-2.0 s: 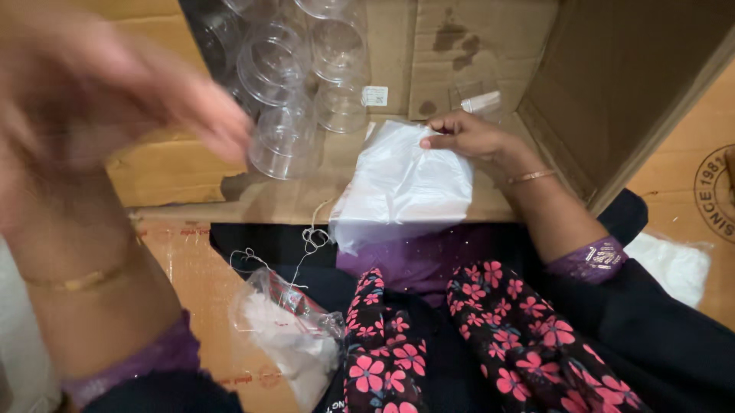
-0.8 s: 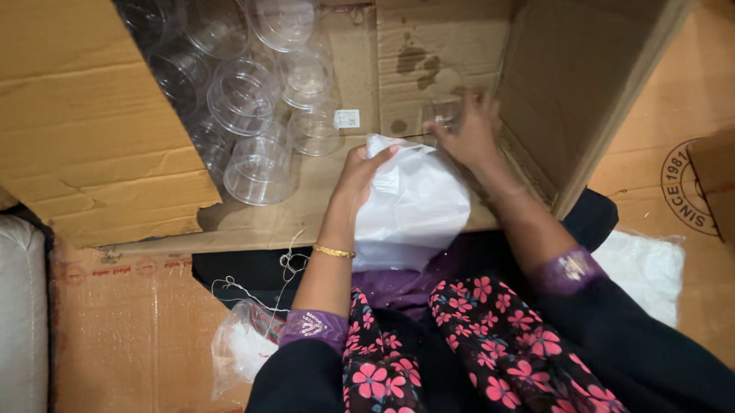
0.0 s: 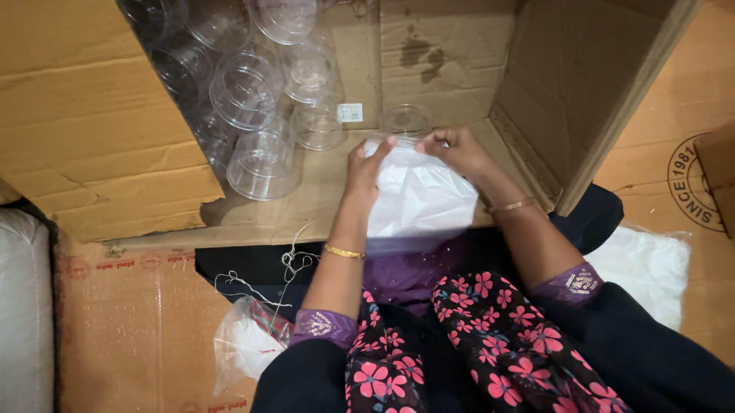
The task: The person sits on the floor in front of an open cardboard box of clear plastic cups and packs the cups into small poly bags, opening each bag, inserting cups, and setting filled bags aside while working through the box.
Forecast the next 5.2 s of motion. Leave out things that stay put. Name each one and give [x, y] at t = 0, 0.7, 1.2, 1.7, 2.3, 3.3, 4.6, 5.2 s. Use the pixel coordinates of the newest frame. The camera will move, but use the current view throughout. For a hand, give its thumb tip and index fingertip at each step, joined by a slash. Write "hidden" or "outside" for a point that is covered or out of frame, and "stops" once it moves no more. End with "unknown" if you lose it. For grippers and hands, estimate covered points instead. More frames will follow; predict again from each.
bunch of white poly bags: [418, 195] [409, 208] [401, 206] [397, 206] [338, 238] [300, 219] [355, 233] [367, 238]
clear plastic cup: [407, 123] [407, 123] [407, 123] [403, 137] [661, 240] hidden hidden hidden
clear poly bag: hidden [423, 157] [410, 160] [415, 146] [658, 257] hidden hidden hidden
left hand: [393, 140]/[393, 137] [373, 127]/[374, 134] [379, 121]/[373, 115] [382, 144]/[378, 146] [326, 172]/[317, 172] [299, 164]/[273, 113] [344, 123]/[354, 140] [363, 141]/[372, 161]
right hand: [423, 148]/[423, 151] [499, 107]/[481, 115] [431, 113]/[427, 113] [428, 114]/[417, 126] [644, 211]/[636, 216] [325, 129]/[336, 83] [393, 145]/[385, 138] [413, 145]/[410, 151]

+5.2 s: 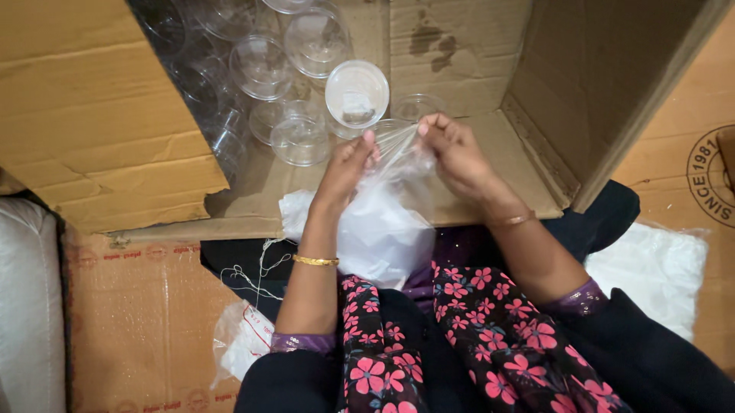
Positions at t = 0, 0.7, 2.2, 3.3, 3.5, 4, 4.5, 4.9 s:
bunch of white poly bags: [373, 232] [361, 229] [375, 211] [382, 221] [378, 227] [372, 221] stops
clear plastic cup: [356, 95] [356, 95] [356, 95] [356, 95] [356, 95] [356, 95] [390, 152] [434, 133]
clear poly bag: hidden hidden hidden [414, 176] [434, 171] [373, 145] [390, 157] [421, 139]
left hand: [370, 132]/[379, 152] [357, 143]/[349, 156] [382, 117]/[393, 115] [386, 133]/[389, 140] [386, 149]/[380, 162] [340, 126]/[336, 136] [376, 128]/[387, 127] [386, 117]/[388, 116]
right hand: [421, 136]/[418, 143] [429, 138]/[422, 133] outside [453, 145]/[437, 155] [523, 142]/[503, 156] [406, 101]/[401, 96] [415, 117]/[416, 114] [440, 117]/[421, 122]

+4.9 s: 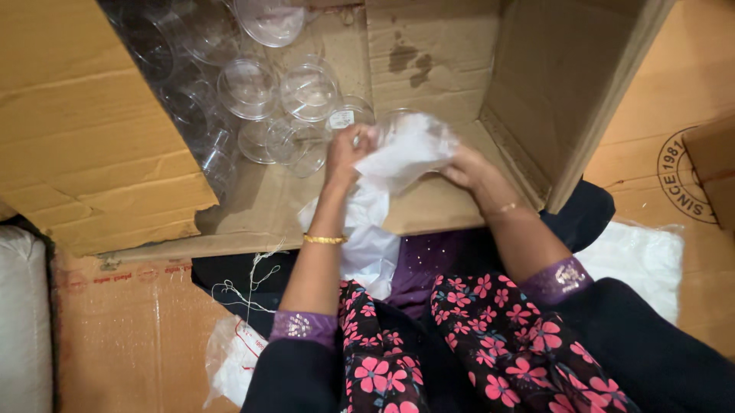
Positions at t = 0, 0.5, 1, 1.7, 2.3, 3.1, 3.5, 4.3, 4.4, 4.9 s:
bunch of white poly bags: [363, 229] [375, 207] [384, 201] [390, 202] [367, 238] [379, 231] [378, 247] [393, 203] [399, 203] [409, 203]
clear plastic cup: [413, 143] [650, 196] hidden hidden hidden hidden hidden hidden hidden hidden
clear poly bag: [407, 151] [637, 196] hidden hidden hidden hidden hidden hidden hidden hidden
clear plastic cup: [399, 120] [399, 120] [399, 120] [399, 120] [399, 120] [406, 147] [427, 164] hidden hidden hidden
clear poly bag: hidden hidden hidden hidden [432, 194] [405, 151] [420, 184] hidden hidden hidden
left hand: [371, 132]/[373, 131] [382, 107]/[390, 100] [360, 91]/[389, 102] [405, 123]/[403, 121] [387, 160]/[379, 170] [375, 152]/[373, 153] [414, 120]/[412, 118] [393, 105]/[407, 94] [394, 97]/[411, 86] [420, 128]/[422, 110]
right hand: [423, 130]/[406, 135] [659, 132]/[656, 140] [665, 25]/outside [435, 121]/[431, 117] [501, 151]/[486, 160] [417, 143]/[414, 146] [447, 117]/[410, 137] [671, 32]/[688, 10] [563, 88]/[575, 63] [452, 124]/[454, 113]

